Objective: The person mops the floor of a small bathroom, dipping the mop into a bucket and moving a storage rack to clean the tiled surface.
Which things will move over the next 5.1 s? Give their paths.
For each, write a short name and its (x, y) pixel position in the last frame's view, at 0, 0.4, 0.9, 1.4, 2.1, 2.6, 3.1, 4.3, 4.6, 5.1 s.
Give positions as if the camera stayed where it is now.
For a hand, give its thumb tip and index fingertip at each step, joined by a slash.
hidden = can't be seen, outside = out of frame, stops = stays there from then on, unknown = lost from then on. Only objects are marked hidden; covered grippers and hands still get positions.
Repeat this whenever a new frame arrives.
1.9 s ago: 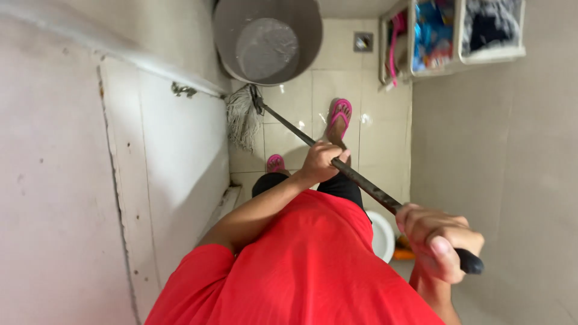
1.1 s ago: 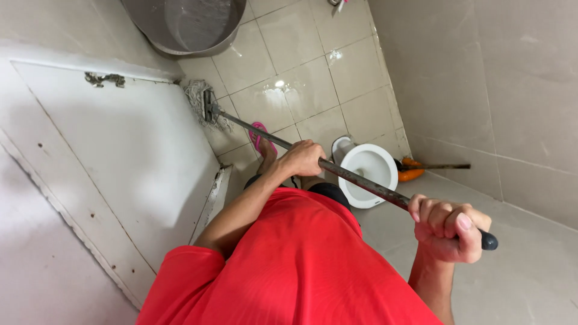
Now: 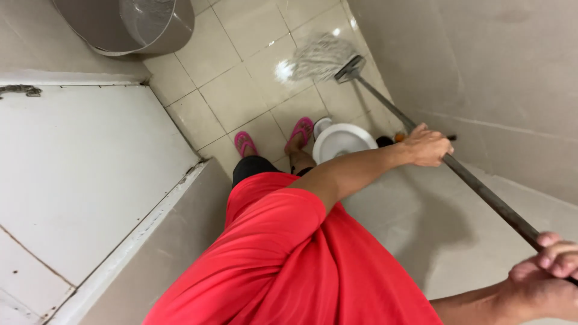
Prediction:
long-handled string mop: (402, 117) (356, 143) (246, 147) (227, 140) (421, 81) (354, 115) (214, 126) (418, 85) (371, 93) (232, 112)
left hand: (434, 155)/(453, 151) (395, 193)/(395, 193) (302, 153)/(305, 146) (277, 114)/(277, 122) (447, 120)/(456, 120) (401, 160)/(395, 155) (278, 121)/(275, 114) (440, 131)/(433, 127) (408, 134)/(408, 132) (291, 116)/(292, 110)
right hand: outside/(562, 277) (530, 309)/(515, 318) (416, 168)/(410, 189) (349, 126)/(364, 141) outside (553, 247)/(530, 258) (355, 96)/(362, 118) outside/(567, 234) (559, 224)/(528, 237) (388, 102)/(388, 126)

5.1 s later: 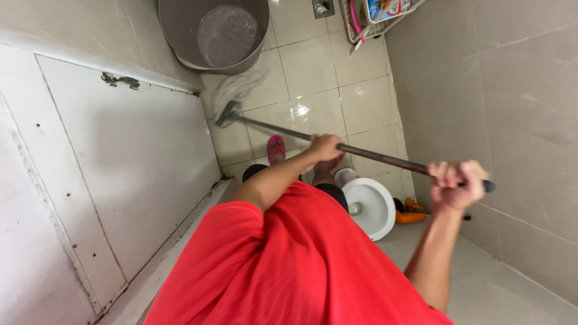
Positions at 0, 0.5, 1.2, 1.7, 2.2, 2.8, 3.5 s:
long-handled string mop: (303, 136) (318, 139) (464, 193) (444, 242) (452, 143) (452, 123) (450, 244)
left hand: (343, 153)/(345, 148) (346, 152)/(348, 148) (451, 232)/(458, 235) (440, 284)/(434, 285) (437, 186)/(448, 188) (429, 159)/(419, 157) (463, 292)/(449, 286)
right hand: (466, 166)/(460, 186) (482, 180)/(472, 197) outside outside (561, 302)/(540, 307) (533, 256)/(513, 264) outside

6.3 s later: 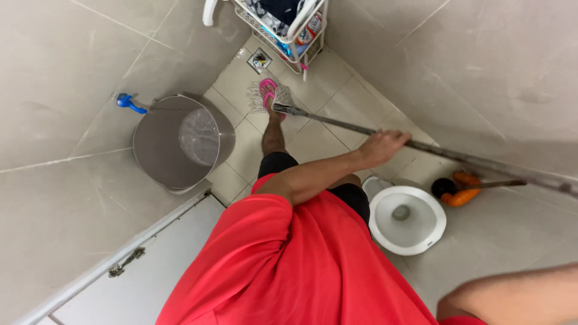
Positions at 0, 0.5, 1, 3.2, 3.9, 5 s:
long-handled string mop: (361, 130) (367, 108) (353, 107) (306, 72) (308, 85) (290, 84)
left hand: (395, 145)/(406, 138) (399, 121)/(417, 108) (380, 122)/(386, 110) (349, 94)/(336, 105) (349, 107)/(337, 112) (336, 122)/(333, 124)

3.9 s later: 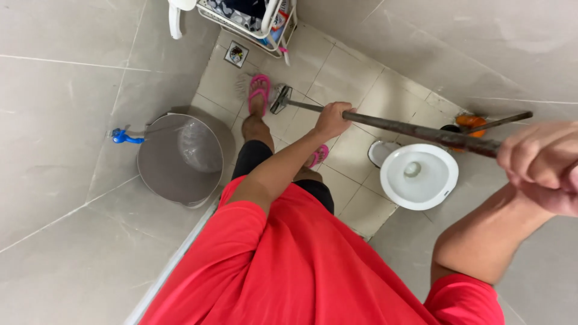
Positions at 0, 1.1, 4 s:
long-handled string mop: (316, 108) (297, 110) (293, 103)
left hand: (356, 110)/(345, 116) (345, 125)/(343, 126) (342, 121)/(340, 117)
right hand: (557, 165)/(566, 178) (516, 205)/(544, 202) (554, 199)/(534, 220)

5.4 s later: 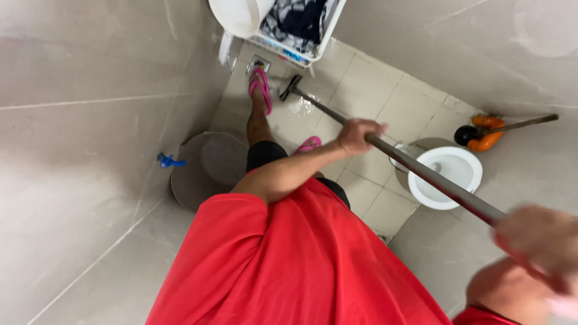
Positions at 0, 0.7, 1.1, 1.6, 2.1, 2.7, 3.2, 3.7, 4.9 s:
long-handled string mop: (338, 117) (339, 130) (331, 108) (326, 126) (317, 107) (323, 121) (324, 127) (367, 161) (380, 149)
left hand: (388, 127)/(371, 139) (379, 128)/(363, 139) (377, 123)/(361, 132) (379, 131)/(361, 140) (374, 135)/(357, 139) (378, 131)/(359, 136) (374, 142)/(359, 144) (418, 181)/(403, 180) (418, 169)/(401, 175)
right hand: (518, 286)/(554, 259) (514, 284)/(544, 271) (527, 264)/(547, 251) (526, 284)/(547, 270) (532, 275)/(561, 255) (530, 273)/(557, 260) (529, 281)/(544, 273) outside outside

